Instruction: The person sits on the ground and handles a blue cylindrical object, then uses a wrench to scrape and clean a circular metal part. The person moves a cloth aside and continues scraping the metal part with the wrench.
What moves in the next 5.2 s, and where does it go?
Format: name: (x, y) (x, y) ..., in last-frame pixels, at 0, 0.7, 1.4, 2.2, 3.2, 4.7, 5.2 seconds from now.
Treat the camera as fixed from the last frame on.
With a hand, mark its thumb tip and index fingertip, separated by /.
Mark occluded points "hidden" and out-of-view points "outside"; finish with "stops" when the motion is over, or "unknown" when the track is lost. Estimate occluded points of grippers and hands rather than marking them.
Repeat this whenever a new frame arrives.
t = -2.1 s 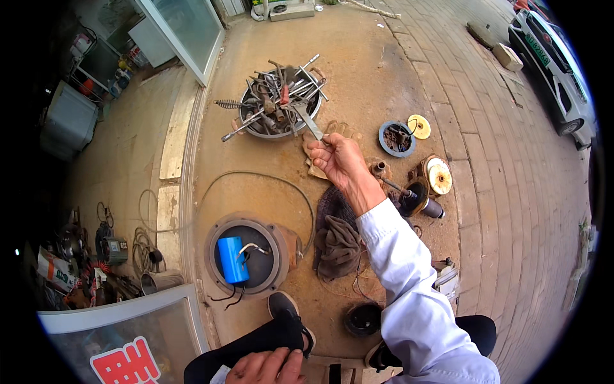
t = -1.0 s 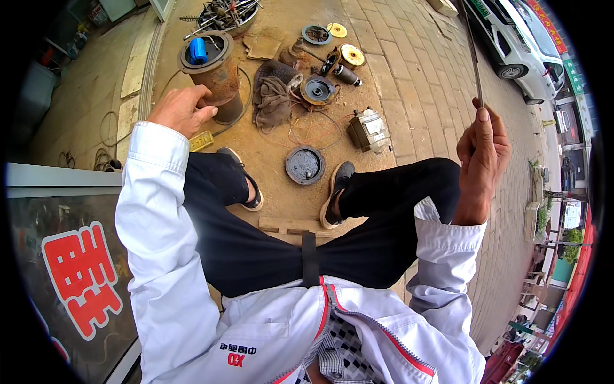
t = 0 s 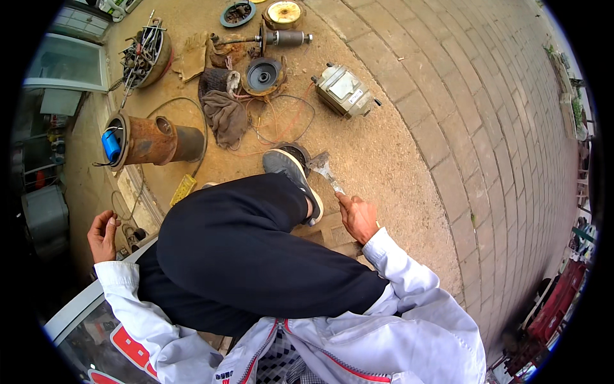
long-handled metal scraper: (330, 178) (325, 173) (328, 175) (326, 169) (304, 129) (322, 169) (318, 161)
left hand: (111, 218)/(111, 212) (116, 219)/(117, 214) (117, 227)/(119, 223) (115, 217)/(116, 212) (118, 223)/(119, 218) (116, 220)/(117, 215) (111, 213)/(112, 206)
right hand: (343, 205)/(340, 194) (336, 197)/(330, 183) (340, 200)/(336, 187) (336, 190)/(332, 180) (313, 143)/(312, 138) (333, 192)/(329, 180) (328, 181)/(323, 169)

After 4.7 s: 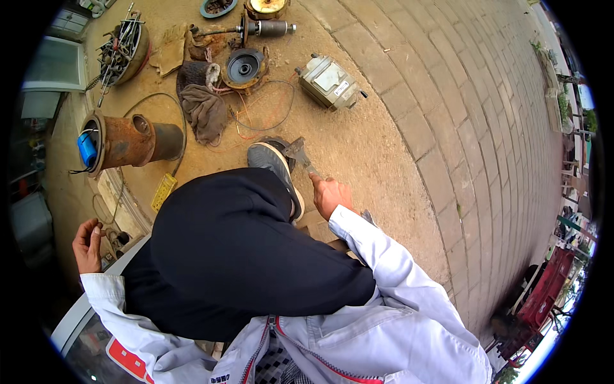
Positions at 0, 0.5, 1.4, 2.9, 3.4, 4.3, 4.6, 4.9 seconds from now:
left hand: (97, 228)/(98, 222) (91, 221)/(92, 214) (93, 213)/(89, 202) (89, 216)/(86, 205) (92, 216)/(89, 205) (95, 217)/(88, 203) (98, 220)/(91, 206) (97, 210)/(89, 194)
right hand: (318, 187)/(314, 174) (314, 176)/(308, 163) (315, 176)/(308, 163) (328, 193)/(320, 179) (323, 185)/(319, 170) (318, 183)/(311, 169) (318, 180)/(310, 167) (324, 174)/(317, 164)

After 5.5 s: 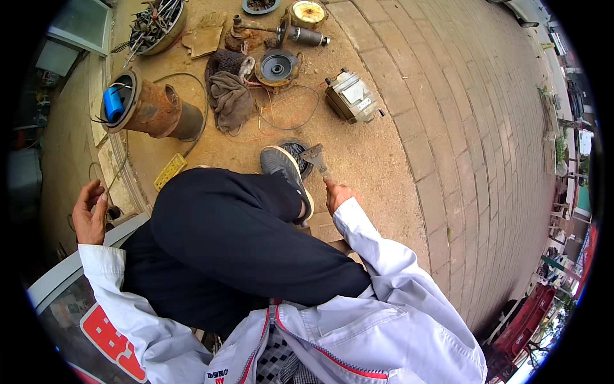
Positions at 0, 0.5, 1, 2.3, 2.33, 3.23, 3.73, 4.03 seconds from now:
long-handled metal scraper: (321, 168) (308, 152) (323, 171) (316, 166) (316, 164) (326, 178) (326, 181) (318, 173)
left hand: (101, 195)/(97, 181) (96, 196)/(92, 183) (100, 196)/(97, 184) (99, 195)/(97, 183) (100, 194)/(98, 182) (101, 184)/(98, 169) stops
right hand: (330, 190)/(326, 179) (319, 176)/(313, 161) (334, 191)/(327, 177) (327, 192)/(321, 176) (328, 193)/(323, 177) (336, 202)/(331, 190) (334, 200)/(329, 189) (332, 196)/(329, 182)

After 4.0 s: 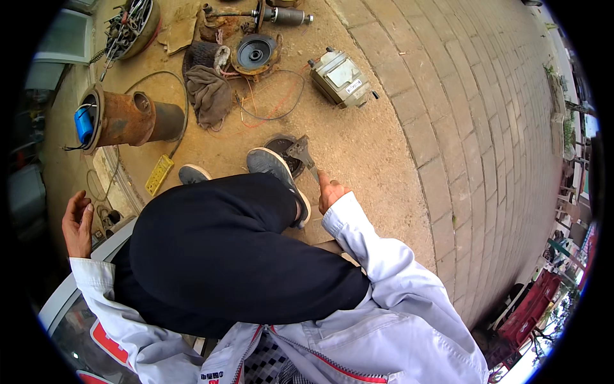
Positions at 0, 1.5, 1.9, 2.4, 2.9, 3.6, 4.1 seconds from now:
long-handled metal scraper: (309, 163) (312, 168) (312, 163) (367, 50) (306, 128) (324, 150) (312, 154)
round dark metal end cover: (285, 156) (285, 156) (285, 156) (285, 156) (285, 156) (285, 156) (277, 145)
left hand: (89, 203)/(84, 189) (86, 202)/(80, 187) (86, 199)/(79, 183) (99, 141)/(89, 116) (148, 110)/(148, 93) (275, 167)/(273, 169) (260, 158)/(261, 160)
right hand: (325, 188)/(321, 172) (326, 194)/(321, 177) (327, 188)/(322, 174) (408, 80)/(397, 62) (326, 145)/(324, 132) (333, 166)/(333, 157) (324, 168)/(321, 161)

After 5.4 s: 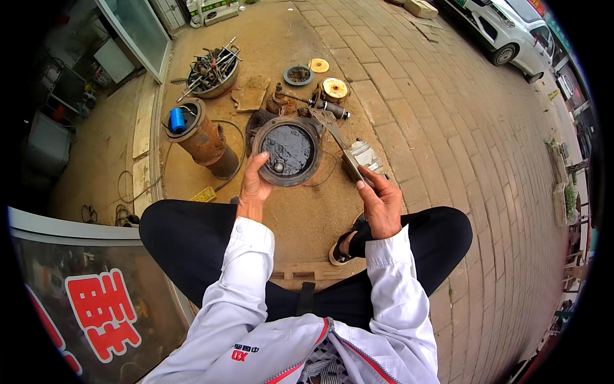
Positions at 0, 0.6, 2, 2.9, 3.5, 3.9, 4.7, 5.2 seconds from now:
long-handled metal scraper: (343, 149) (313, 162) (313, 202) (290, 238) (284, 236) (295, 204) (325, 205) (327, 212)
round dark metal end cover: (287, 151) (264, 173) (267, 182) (275, 181) (276, 180) (278, 189) (289, 206) (293, 204)
left hand: (265, 154)/(274, 143) (230, 173)/(252, 153) (232, 175)/(256, 159) (247, 173)/(269, 161) (246, 178)/(267, 166) (252, 180)/(270, 169) (272, 196)/(292, 195) (276, 199)/(294, 198)
right hand: (359, 183)/(360, 169) (336, 198)/(334, 182) (337, 248)/(335, 232) (317, 277)/(313, 259) (311, 276)/(308, 257) (317, 261)/(316, 243) (336, 236)/(338, 226) (335, 235)/(337, 227)

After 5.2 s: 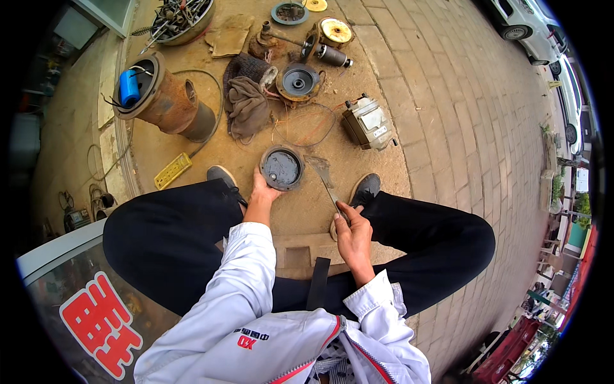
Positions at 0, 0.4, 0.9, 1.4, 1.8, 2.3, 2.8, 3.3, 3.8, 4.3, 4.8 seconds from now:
long-handled metal scraper: (328, 186) (307, 193) (307, 196) (309, 191) (305, 187) (303, 177) (310, 189) (313, 195) (310, 190) stops
left hand: (260, 160)/(282, 157) (260, 175)/(251, 175) (290, 189)/(255, 160) (289, 189)/(255, 161) (289, 190)/(255, 161) (290, 190)/(256, 160) (289, 192)/(262, 156) stops
right hand: (338, 217)/(340, 205) (312, 212)/(312, 206) (315, 223)/(313, 209) (315, 219)/(313, 206) (316, 217)/(314, 204) (313, 209)/(311, 195) (318, 217)/(316, 203) stops

